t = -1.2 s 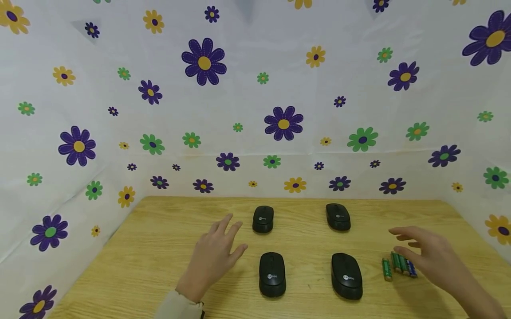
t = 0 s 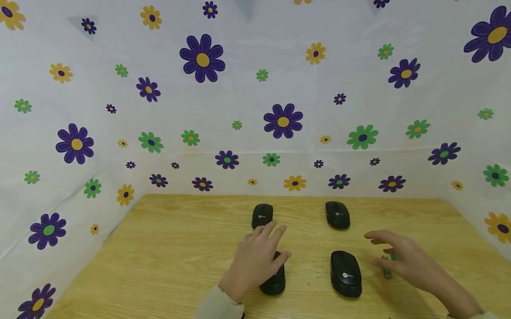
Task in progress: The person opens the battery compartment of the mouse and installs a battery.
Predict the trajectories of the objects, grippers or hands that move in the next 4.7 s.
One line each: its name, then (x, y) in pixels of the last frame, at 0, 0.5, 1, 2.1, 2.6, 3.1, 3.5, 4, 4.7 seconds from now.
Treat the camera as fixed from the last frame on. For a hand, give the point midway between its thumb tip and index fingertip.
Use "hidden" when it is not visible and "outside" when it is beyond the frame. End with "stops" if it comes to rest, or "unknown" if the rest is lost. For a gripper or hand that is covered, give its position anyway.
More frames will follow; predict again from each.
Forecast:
black wireless mouse: (346, 273) (346, 273) (346, 273) (346, 273) (346, 273) (345, 272) (340, 266) (329, 261) (313, 254)
left hand: (288, 237) (302, 238) (306, 242) (326, 255) (331, 256) (334, 258) (328, 255) (319, 250) (304, 246)
right hand: (365, 247) (367, 247) (367, 252) (356, 258) (353, 258) (349, 257) (345, 257) (336, 252) (321, 246)

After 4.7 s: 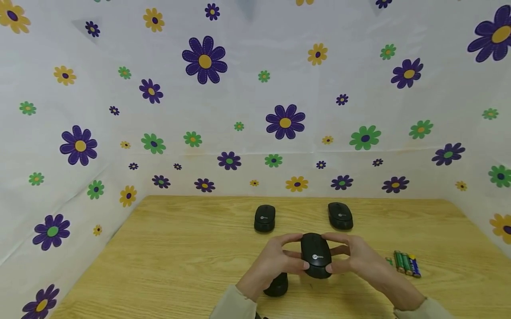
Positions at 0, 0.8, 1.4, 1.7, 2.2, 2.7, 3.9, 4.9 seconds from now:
black wireless mouse: (316, 255) (306, 260) (306, 260) (305, 257) (307, 250) (306, 257) (307, 262) (307, 262)
left hand: (307, 247) (296, 251) (297, 250) (296, 245) (298, 250) (300, 242) (302, 248) (301, 247)
right hand: (324, 247) (313, 252) (311, 251) (311, 251) (309, 249) (310, 245) (306, 241) (305, 239)

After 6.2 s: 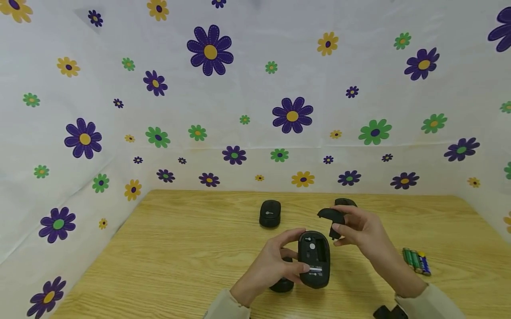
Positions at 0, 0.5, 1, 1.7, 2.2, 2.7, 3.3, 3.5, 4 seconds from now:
black battery cover: (335, 219) (343, 224) (353, 231) (362, 240) (364, 247) (360, 253) (363, 260) stops
right hand: (331, 214) (341, 219) (351, 226) (359, 234) (362, 243) (360, 248) (363, 249) (364, 248) (375, 241)

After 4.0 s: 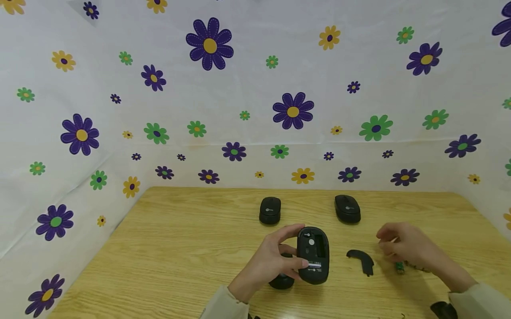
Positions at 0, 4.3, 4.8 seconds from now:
blue and yellow battery: hidden (420, 240) (409, 233)
right hand: (375, 238) (412, 230) (401, 224)

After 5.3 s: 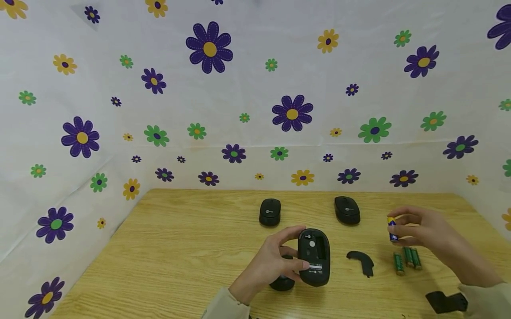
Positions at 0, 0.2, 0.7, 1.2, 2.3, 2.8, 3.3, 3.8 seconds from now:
blue and yellow battery: (393, 229) (385, 228) (372, 228) (363, 228) (346, 230) (335, 231) (328, 234) (323, 237)
right hand: (385, 223) (378, 222) (365, 220) (357, 221) (340, 221) (332, 221) (326, 222) (321, 225)

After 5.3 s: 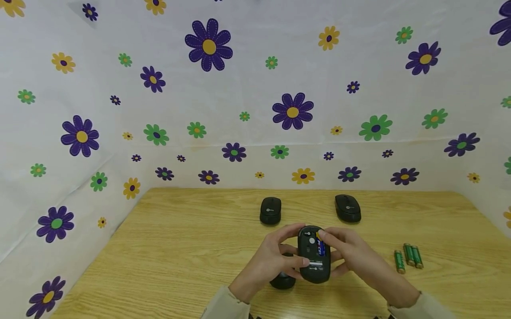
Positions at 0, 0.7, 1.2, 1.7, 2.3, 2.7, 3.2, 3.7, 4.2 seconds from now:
black wireless mouse: (314, 254) (314, 255) (315, 256) (317, 257) (333, 250) (340, 246) (343, 250) (344, 255) (345, 259)
blue and yellow battery: (321, 244) (320, 246) (322, 248) (323, 249) (339, 242) (346, 236) (348, 241) (349, 247) (349, 250)
left hand: (308, 240) (309, 240) (311, 242) (312, 242) (326, 235) (331, 232) (333, 238) (334, 243) (336, 246)
right hand: (315, 231) (313, 235) (314, 236) (317, 237) (335, 231) (342, 228) (349, 233) (352, 240) (351, 244)

